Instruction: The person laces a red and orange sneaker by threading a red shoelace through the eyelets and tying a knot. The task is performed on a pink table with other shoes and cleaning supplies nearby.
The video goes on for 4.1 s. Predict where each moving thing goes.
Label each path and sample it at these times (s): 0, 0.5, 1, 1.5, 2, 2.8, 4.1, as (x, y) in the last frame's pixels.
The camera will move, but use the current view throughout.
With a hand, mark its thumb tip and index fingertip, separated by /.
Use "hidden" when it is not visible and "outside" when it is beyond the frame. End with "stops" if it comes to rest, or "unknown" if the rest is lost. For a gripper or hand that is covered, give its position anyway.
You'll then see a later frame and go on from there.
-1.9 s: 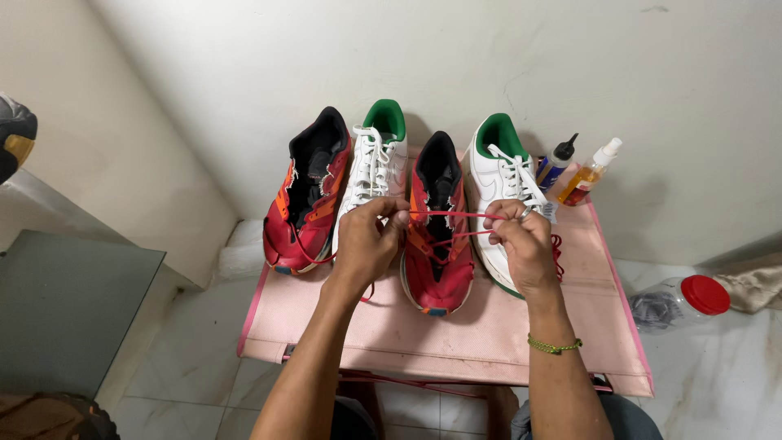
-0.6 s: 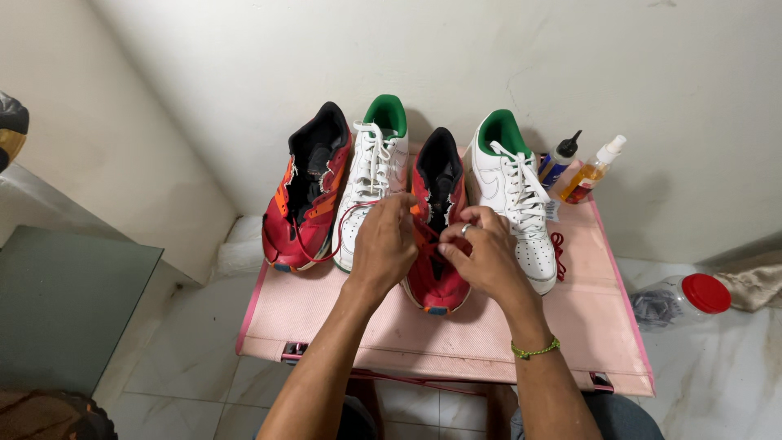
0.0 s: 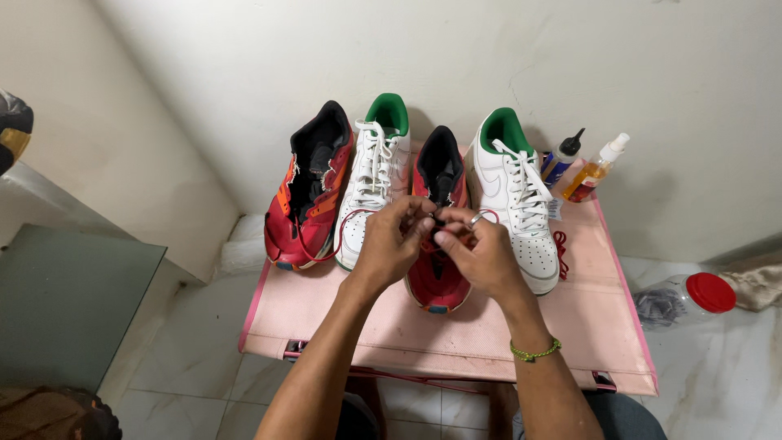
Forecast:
red shoelace: (436, 235) (447, 228) (442, 238) (443, 234) (451, 248) (445, 234) (433, 240)
left hand: (432, 222)/(435, 208) (404, 202)/(400, 194) (444, 225)/(439, 212) (445, 230)/(446, 221) (434, 226)/(429, 214) (446, 229)/(437, 218) (415, 231)/(409, 218)
right hand: (435, 238)/(437, 218) (484, 211)/(494, 202) (450, 241)/(449, 232) (444, 246)/(440, 212) (476, 219)/(476, 210) (434, 241)/(434, 210) (430, 236)/(432, 232)

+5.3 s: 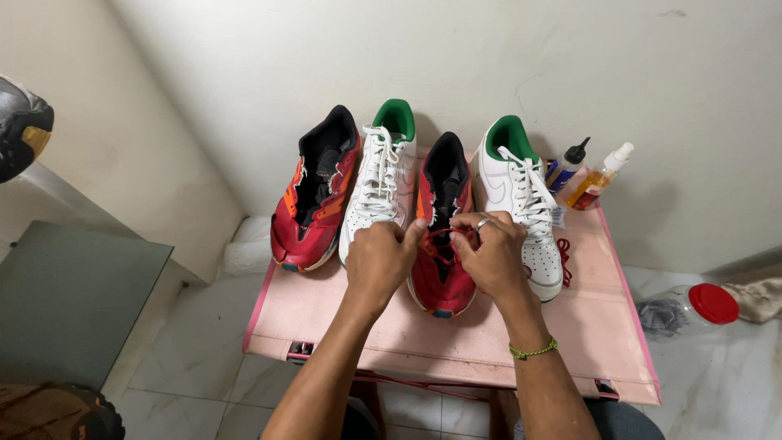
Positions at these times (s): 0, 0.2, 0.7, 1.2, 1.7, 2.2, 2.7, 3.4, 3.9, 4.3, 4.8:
left hand: (423, 224)/(407, 249) (433, 230)/(424, 243) (409, 210)/(398, 217) (425, 222)/(401, 217) (428, 226)/(400, 218) (437, 227)/(402, 219) (428, 230)/(403, 214) (396, 216)/(391, 204) (421, 222)/(376, 197) (424, 237)/(398, 226) (407, 229)/(402, 236)
right hand: (451, 235)/(453, 225) (453, 236)/(452, 226) (464, 227)/(460, 218) (471, 220)/(474, 210) (470, 219)/(474, 210) (464, 220)/(470, 207) (461, 221)/(464, 209) (462, 221)/(464, 211) (447, 238)/(450, 226) (457, 247)/(450, 235) (462, 248)/(444, 229)

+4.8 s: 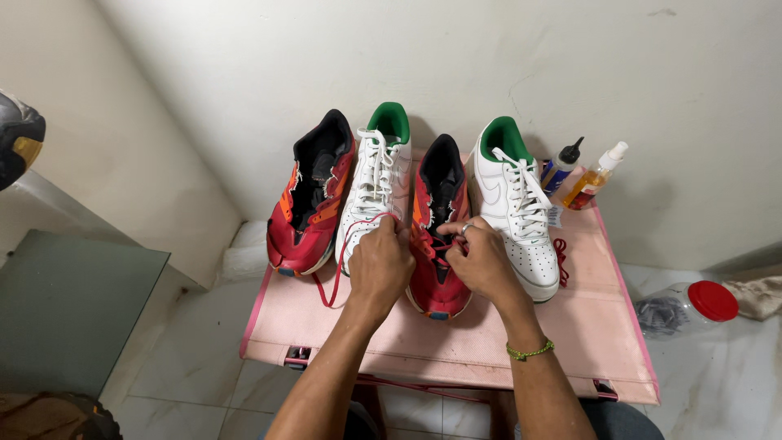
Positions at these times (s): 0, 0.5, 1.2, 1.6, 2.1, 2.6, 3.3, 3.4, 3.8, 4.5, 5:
red shoelace: (434, 247) (432, 250) (433, 247) (428, 247) (424, 246) (429, 241) (439, 245) (441, 245) (448, 235) (443, 241) (430, 241)
left hand: (403, 233)/(398, 240) (418, 244)/(413, 242) (404, 238)/(397, 235) (408, 219)/(376, 217) (412, 222)/(381, 236) (424, 233)/(424, 237) (434, 238)/(432, 228) (433, 242)/(434, 233) (418, 221)/(410, 226) (454, 243)/(453, 217) (405, 224)/(401, 215)
right hand: (458, 251)/(439, 232) (443, 242)/(436, 240) (455, 247)/(443, 235) (439, 247)/(437, 231) (430, 245)/(431, 238) (434, 242)/(431, 237) (429, 245)/(432, 202) (426, 251)/(423, 231) (496, 206)/(491, 203) (440, 241)/(430, 236) (443, 233)/(436, 228)

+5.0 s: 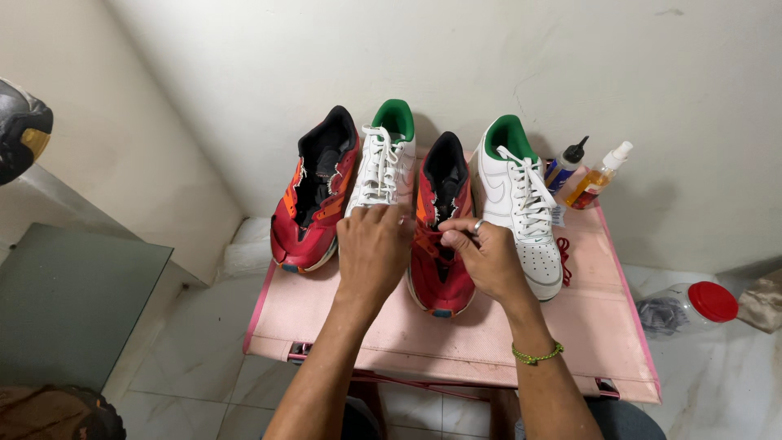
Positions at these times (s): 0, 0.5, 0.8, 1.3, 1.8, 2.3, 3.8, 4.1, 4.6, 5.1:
red shoelace: (435, 238) (438, 238) (437, 242) (436, 243) (445, 242) (436, 239) (450, 238) (433, 244) (451, 238) (443, 240)
left hand: (410, 221)/(406, 213) (432, 229)/(436, 216) (417, 228)/(418, 222) (424, 235)/(422, 234) (420, 233)/(426, 222) (416, 234)/(421, 221) (398, 227)/(391, 226) (413, 240)/(408, 231) (415, 232)/(409, 223) (426, 252)/(416, 224)
right hand: (448, 230)/(441, 225) (446, 228)/(444, 222) (458, 221)/(452, 215) (445, 238)/(437, 227) (471, 217)/(465, 219) (448, 236)/(448, 228) (488, 227)/(493, 229) (445, 240)/(448, 223) (499, 227)/(502, 229) (466, 233)/(468, 234)

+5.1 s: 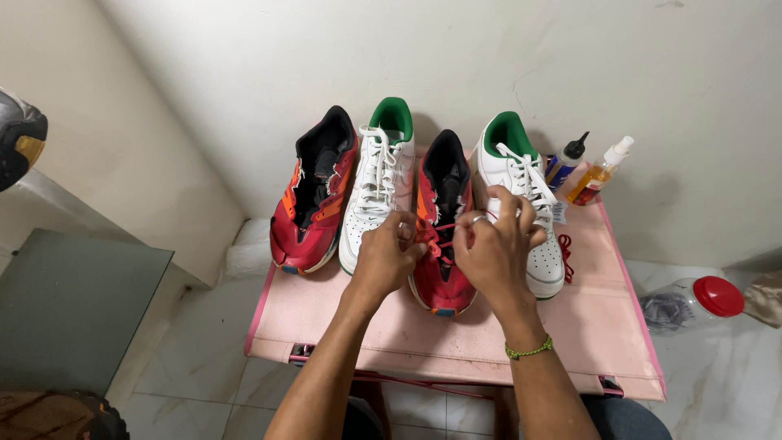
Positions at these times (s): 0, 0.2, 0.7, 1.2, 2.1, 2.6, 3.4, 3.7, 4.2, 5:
red shoelace: (441, 238) (457, 240) (446, 237) (463, 242) (461, 244) (458, 233) (461, 228) (456, 228) (450, 230) (446, 232)
left hand: (424, 250)/(414, 223) (435, 252)/(419, 225) (447, 246)/(443, 221) (428, 250)/(439, 225) (444, 215)/(423, 190) (406, 211)/(412, 205) (436, 211)/(445, 206) (455, 216)/(458, 192) (437, 217)/(447, 205) (436, 217)/(441, 214)
right hand: (464, 231)/(466, 232) (500, 237)/(504, 236) (457, 234)/(458, 226) (486, 227)/(487, 220) (460, 232)/(462, 221) (477, 227)/(480, 214) (469, 218)/(473, 208) (470, 214)/(460, 205) (458, 212)/(464, 201) (447, 227)/(464, 202)

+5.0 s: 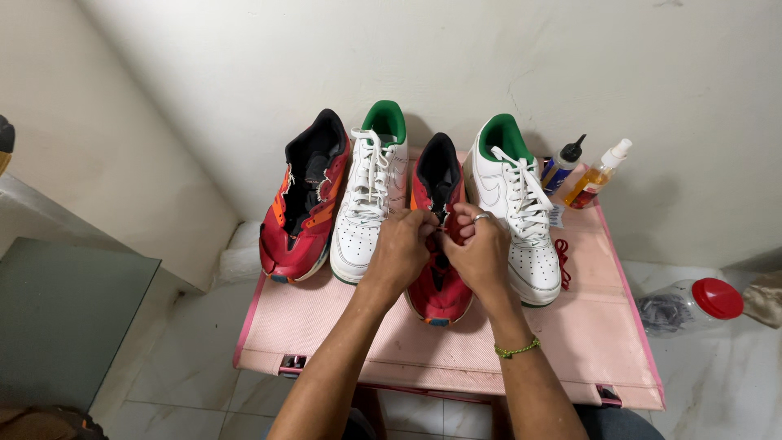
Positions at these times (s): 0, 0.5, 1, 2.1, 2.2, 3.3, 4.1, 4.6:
red shoelace: (440, 238) (464, 241) (462, 241) (463, 232) (464, 229) (452, 238) (457, 243) (459, 244)
left hand: (430, 223)/(435, 220) (454, 226)/(452, 221) (445, 230)/(443, 227) (435, 225)/(441, 213) (430, 223)/(436, 213) (425, 218)/(429, 210) (432, 223)/(433, 205) (430, 221)/(429, 203)
right hand: (441, 233)/(458, 207) (467, 229)/(470, 211) (461, 227)/(461, 213) (539, 214)/(538, 209) (567, 214)/(570, 212) (460, 218)/(471, 217) (473, 217)/(500, 214) (480, 216)/(509, 223)

